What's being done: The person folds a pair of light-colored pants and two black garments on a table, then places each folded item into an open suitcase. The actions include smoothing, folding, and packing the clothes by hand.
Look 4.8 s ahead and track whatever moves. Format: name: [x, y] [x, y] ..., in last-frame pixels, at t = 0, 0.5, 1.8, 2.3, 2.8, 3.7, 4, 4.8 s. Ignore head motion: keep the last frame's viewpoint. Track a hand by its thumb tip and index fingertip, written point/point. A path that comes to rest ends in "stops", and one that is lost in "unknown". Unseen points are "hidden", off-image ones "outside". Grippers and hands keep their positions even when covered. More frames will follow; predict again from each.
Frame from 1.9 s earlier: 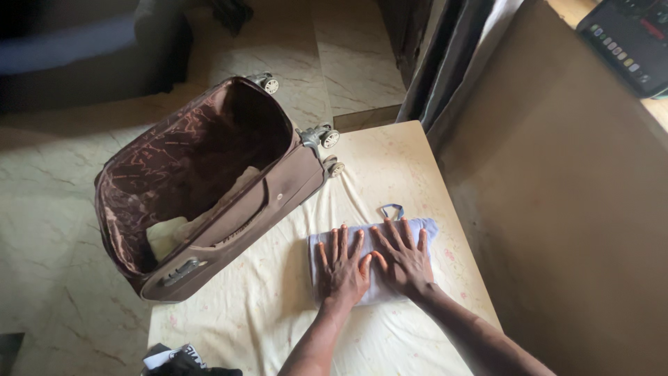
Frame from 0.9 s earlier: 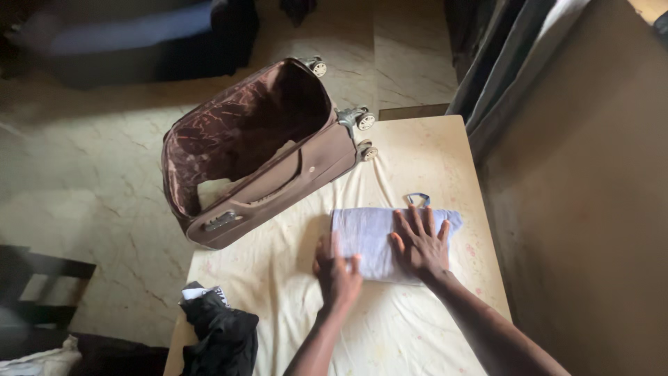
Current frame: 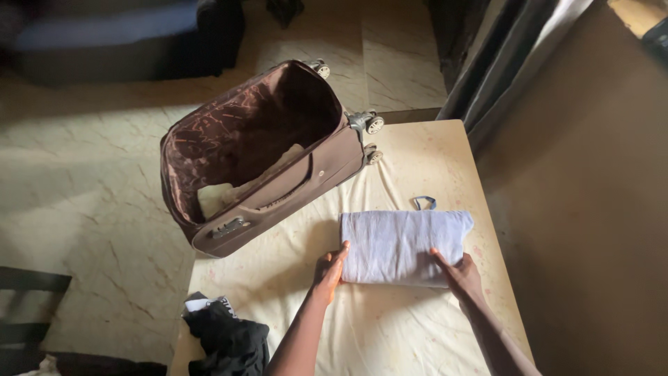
folded pale lavender pants: [403, 248] [387, 242] [239, 147] [237, 157] [232, 161] stops
left hand: [348, 244]/[348, 255] [334, 249]/[344, 243] [203, 155]/[195, 158] [209, 165]/[178, 159] [242, 187]/[207, 159] [244, 185]/[211, 159] [234, 184]/[209, 162] outside/[257, 357]
right hand: [433, 255]/[453, 261] [423, 247]/[425, 235] [261, 127]/[264, 126] [260, 139]/[272, 118] [240, 166]/[238, 143] [233, 161]/[237, 134] [249, 153]/[248, 127] [342, 323]/[343, 297]

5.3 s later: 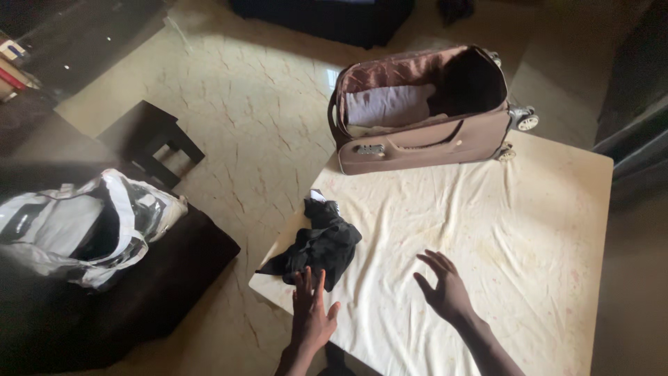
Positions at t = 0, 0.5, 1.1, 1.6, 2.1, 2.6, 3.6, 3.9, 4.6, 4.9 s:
black boxer shorts with lettered waistband: [325, 240] [325, 240] [338, 253] [446, 265] [514, 333] [508, 330] [500, 357] [491, 348] [496, 341] [493, 338]
small crumpled black garment: [280, 265] [280, 265] [284, 271] [389, 252] [451, 291] [342, 240] [349, 251] stops
left hand: [337, 304]/[320, 269] [301, 270]/[278, 243] [312, 262]/[299, 242] [416, 260]/[414, 248] [444, 296]/[453, 287] [330, 244]/[330, 232] [502, 347]/[493, 331] [458, 297]/[450, 308] [455, 301]/[448, 300] [441, 305]/[470, 285]
right hand: [416, 276]/[419, 255] [339, 246]/[344, 218] [350, 234]/[342, 222] [492, 282]/[491, 269] outside [569, 345]/[580, 337] [551, 353]/[548, 343] outside/[574, 368] [443, 319]/[465, 292] [467, 302]/[464, 294]

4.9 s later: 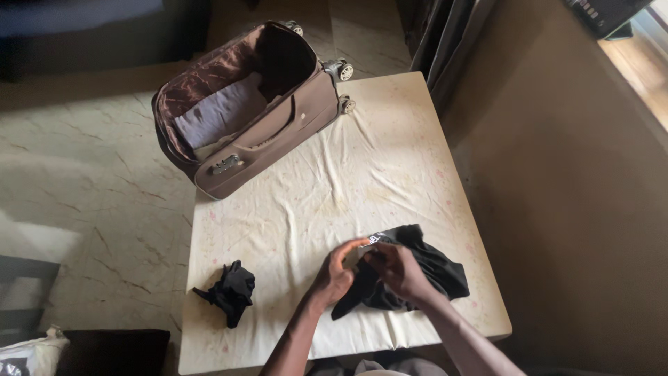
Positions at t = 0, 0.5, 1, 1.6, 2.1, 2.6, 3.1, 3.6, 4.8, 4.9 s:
black boxer shorts with lettered waistband: [409, 269] [404, 278] [393, 265] [368, 266] [370, 323] [362, 286] [362, 286] [367, 288] [360, 296] [361, 297]
left hand: [352, 274]/[365, 243] [374, 286]/[378, 278] [335, 258]/[332, 250] [281, 260]/[295, 258] [268, 297]/[271, 296] [295, 244]/[282, 243] [291, 282]/[285, 290] [284, 288]/[276, 296] [364, 328]/[367, 315] [351, 329]/[354, 315]
right hand: [367, 261]/[364, 254] [413, 238]/[403, 233] [445, 254]/[441, 235] [463, 246]/[457, 240] [489, 300]/[490, 288] [433, 232]/[440, 225] [435, 286]/[439, 279] [448, 295]/[455, 291] [363, 256]/[365, 250] [366, 252]/[367, 246]

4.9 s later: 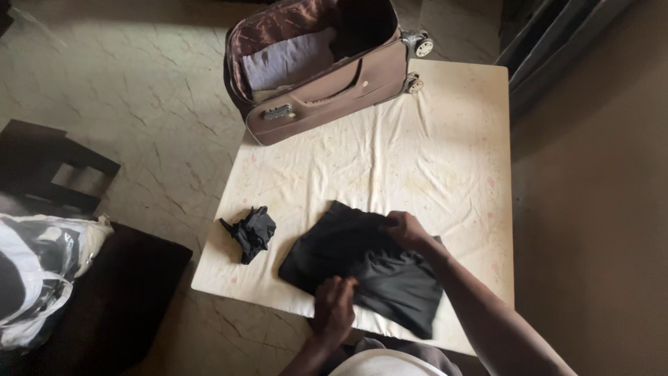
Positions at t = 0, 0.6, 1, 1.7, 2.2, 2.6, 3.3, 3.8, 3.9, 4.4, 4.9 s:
black boxer shorts with lettered waistband: [365, 267] [383, 230] [397, 240] [378, 276] [383, 252] [380, 251] [384, 254] [387, 258] [388, 258] [385, 259] [385, 243]
left hand: [347, 292]/[354, 281] [337, 233]/[337, 216] [339, 239]/[339, 231] [341, 239]/[343, 234] [345, 206]/[332, 194] [347, 225]/[330, 216] [345, 219]/[347, 213] [347, 246]/[354, 229] [356, 248]/[364, 226] [359, 241]/[355, 234] [352, 221]/[346, 210]
right hand: [383, 228]/[386, 223] [430, 226]/[431, 206] [447, 249]/[452, 242] [429, 252]/[429, 244] [438, 234]/[450, 225] [419, 254]/[435, 250] [437, 236]/[441, 233] [435, 229]/[440, 234] [432, 226]/[441, 237] [419, 237]/[439, 239] [426, 222]/[443, 223]

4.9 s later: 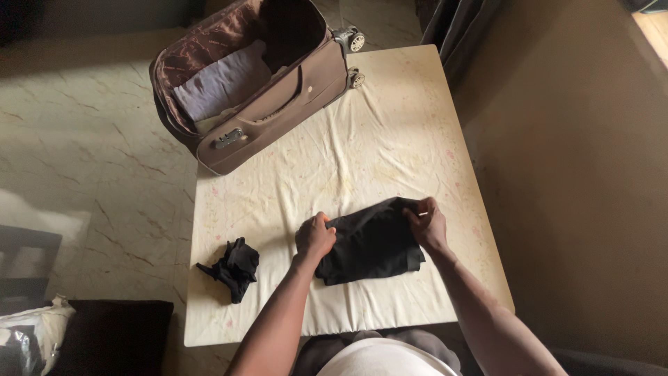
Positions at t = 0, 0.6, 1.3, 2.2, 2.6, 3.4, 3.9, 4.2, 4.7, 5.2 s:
black boxer shorts with lettered waistband: [372, 243] [361, 241] [384, 236] [385, 233] [385, 233] [404, 230] stops
left hand: [334, 231]/[325, 221] [335, 232]/[316, 228] [351, 231]/[338, 221] [342, 237]/[343, 239] [344, 241]/[345, 235] [352, 247]/[349, 242] [351, 248]/[348, 242] [350, 249]/[347, 244] [351, 246]/[348, 242] [373, 254]/[370, 251]
right hand: [405, 212]/[421, 208] [372, 241]/[376, 218] [362, 254]/[358, 226] [365, 248]/[368, 228] [347, 244]/[366, 213] [432, 228]/[433, 219] [381, 237]/[393, 206] [382, 239]/[394, 207] [394, 235]/[408, 205] [405, 225]/[423, 214]

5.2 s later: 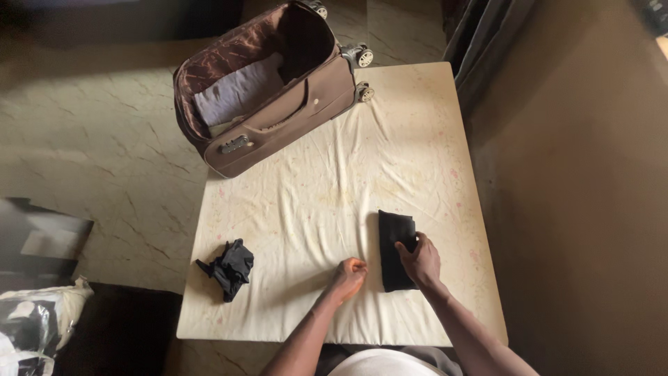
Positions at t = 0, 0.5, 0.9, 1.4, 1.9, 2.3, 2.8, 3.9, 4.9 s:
black boxer shorts with lettered waistband: [397, 251] [396, 251] [361, 262] [271, 197] [224, 89] [254, 130] [255, 132] [243, 119] [243, 119]
small crumpled black garment: [230, 268] [230, 268] [230, 268] [230, 268] [230, 268] [230, 268] [230, 268] [230, 268] [387, 262]
left hand: [366, 269]/[364, 266] [372, 270]/[367, 266] [356, 249]/[360, 248] [268, 195]/[262, 191] [211, 85]/[205, 76] [247, 129]/[249, 132] [240, 142]/[239, 143] [236, 182]/[224, 166] [374, 236]/[374, 244]
right hand: [398, 243]/[418, 233] [391, 245]/[407, 234] [364, 257]/[368, 237] [342, 255]/[347, 227] [331, 266]/[339, 237] [328, 260]/[339, 233] [330, 258]/[340, 231] [330, 262]/[337, 236] [391, 245]/[386, 245]

